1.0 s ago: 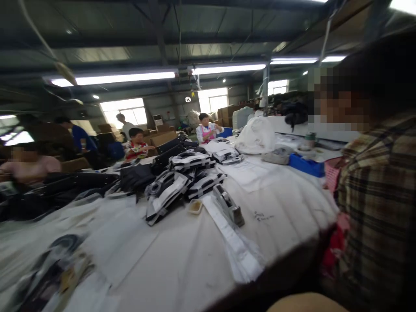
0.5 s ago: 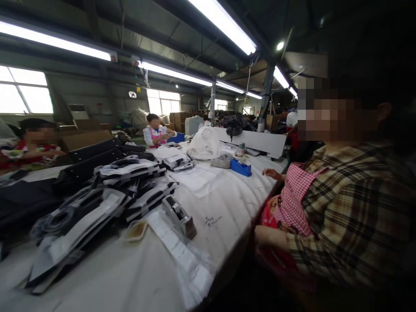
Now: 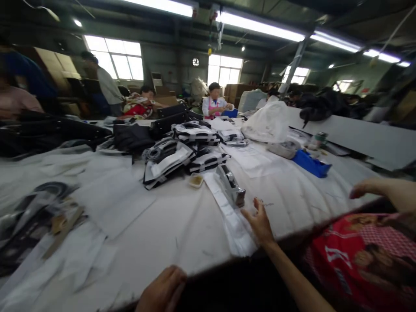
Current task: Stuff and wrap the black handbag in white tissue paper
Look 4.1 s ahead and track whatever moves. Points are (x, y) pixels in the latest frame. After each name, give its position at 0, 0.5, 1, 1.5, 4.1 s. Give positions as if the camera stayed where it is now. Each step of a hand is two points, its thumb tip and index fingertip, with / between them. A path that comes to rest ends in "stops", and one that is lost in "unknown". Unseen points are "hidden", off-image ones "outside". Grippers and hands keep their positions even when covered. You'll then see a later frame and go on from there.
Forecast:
grey tape dispenser: (229, 186) (232, 183) (230, 178) (231, 180) hidden
tissue-wrapped black handbag: (168, 164) (168, 164) (168, 164) (168, 164) (196, 229)
left hand: (181, 275)/(188, 268) (186, 239)/(188, 221) (192, 246)/(195, 224) (194, 248)/(194, 225) (144, 207)/(161, 202)
right hand: (243, 207)/(253, 197) (234, 191)/(243, 188) (218, 193)/(219, 181) (206, 192)/(206, 185) (207, 236)/(211, 222)

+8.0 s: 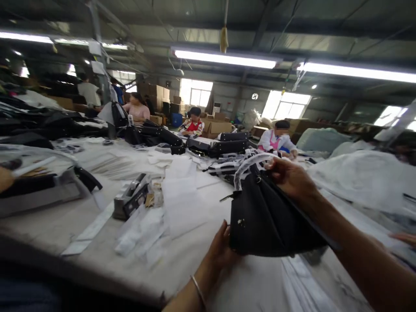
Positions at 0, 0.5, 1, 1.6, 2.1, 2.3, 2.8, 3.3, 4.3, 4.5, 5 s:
black handbag with gold clasp: (273, 217) (242, 293) (240, 256) (244, 250) (244, 249) (245, 249) (243, 251) (245, 257) (237, 256) stops
left hand: (224, 220)/(237, 223) (189, 261)/(185, 248) (221, 251)/(227, 244) (229, 251)/(228, 257) (231, 258)/(230, 263) (232, 257)/(231, 261) (232, 253)/(230, 256) (229, 257)/(234, 261) (227, 259)/(228, 261) (228, 259)/(229, 259) (231, 253)/(231, 256)

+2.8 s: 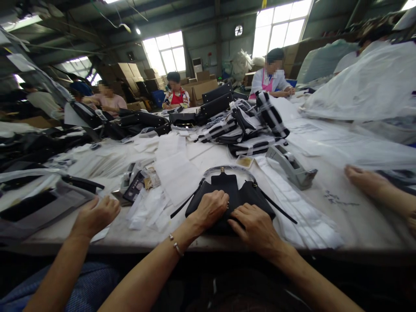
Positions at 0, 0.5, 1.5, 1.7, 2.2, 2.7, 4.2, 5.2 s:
black handbag with gold clasp: (228, 199) (228, 203) (226, 204) (226, 204) (227, 204) (224, 207) (225, 204) (225, 204)
small scrap of protective film: hidden hidden hidden hidden hidden hidden (232, 227) (300, 270)
left hand: (224, 202)/(224, 204) (221, 206)/(226, 207) (221, 207)/(223, 208) (222, 207)/(224, 207) (223, 202)/(224, 204) (166, 233)/(168, 244) (232, 222)/(226, 230) (258, 259)/(252, 268)
right hand: (231, 219)/(233, 222) (232, 218)/(230, 217) (227, 210)/(224, 210) (228, 209)/(225, 209) (228, 211)/(226, 211) (227, 208)/(224, 202) (234, 237)/(232, 230) (297, 266)/(301, 273)

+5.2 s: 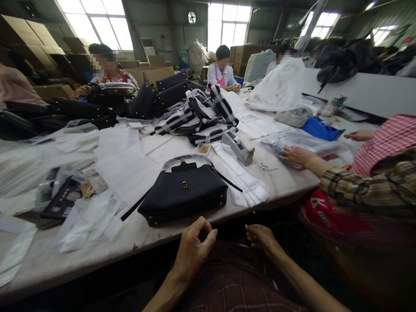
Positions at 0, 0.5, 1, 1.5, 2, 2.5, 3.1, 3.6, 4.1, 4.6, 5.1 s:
black handbag with gold clasp: (184, 191) (184, 191) (182, 191) (179, 190) (182, 192) (180, 191) (176, 190) (159, 191) (178, 188) (184, 194) (185, 192)
left hand: (214, 229)/(209, 239) (197, 228)/(194, 237) (160, 218)/(163, 192) (169, 215)/(172, 203) (187, 213)/(184, 198) (186, 213)/(183, 194) (183, 197)/(185, 198) (91, 201)/(91, 205) (183, 203)/(181, 195) (181, 217)/(167, 197) (142, 202)/(138, 193)
right hand: (245, 225)/(248, 229) (254, 221)/(263, 231) (204, 206)/(191, 184) (195, 197)/(189, 187) (185, 190)/(181, 194) (185, 185)/(184, 187) (199, 200)/(184, 194) unknown

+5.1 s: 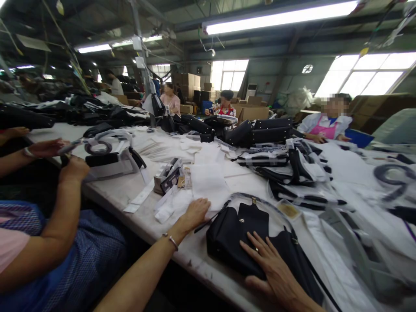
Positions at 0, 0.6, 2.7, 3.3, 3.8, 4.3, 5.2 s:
black handbag with gold clasp: (257, 247) (257, 245) (250, 243) (255, 251) hidden hidden (256, 262)
white tissue paper sheet: (210, 186) (209, 179) (281, 227) (270, 195) (279, 195) (274, 202) (257, 225)
left hand: (209, 217)/(210, 207) (201, 171)/(202, 173) (275, 237)/(275, 241) (274, 243)/(273, 243) unknown
right hand: (247, 280)/(240, 241) (247, 280)/(241, 241) (334, 252)/(333, 232) (277, 205)/(266, 197) (275, 217)/(260, 207) unknown

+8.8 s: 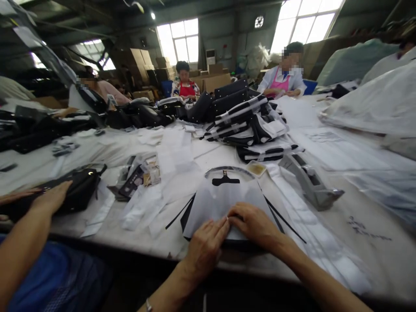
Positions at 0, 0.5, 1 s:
left hand: (213, 244)/(232, 223) (219, 240)/(233, 228) (223, 243)/(229, 236)
right hand: (232, 217)/(229, 221) (232, 224)/(231, 229) (229, 226)/(225, 228)

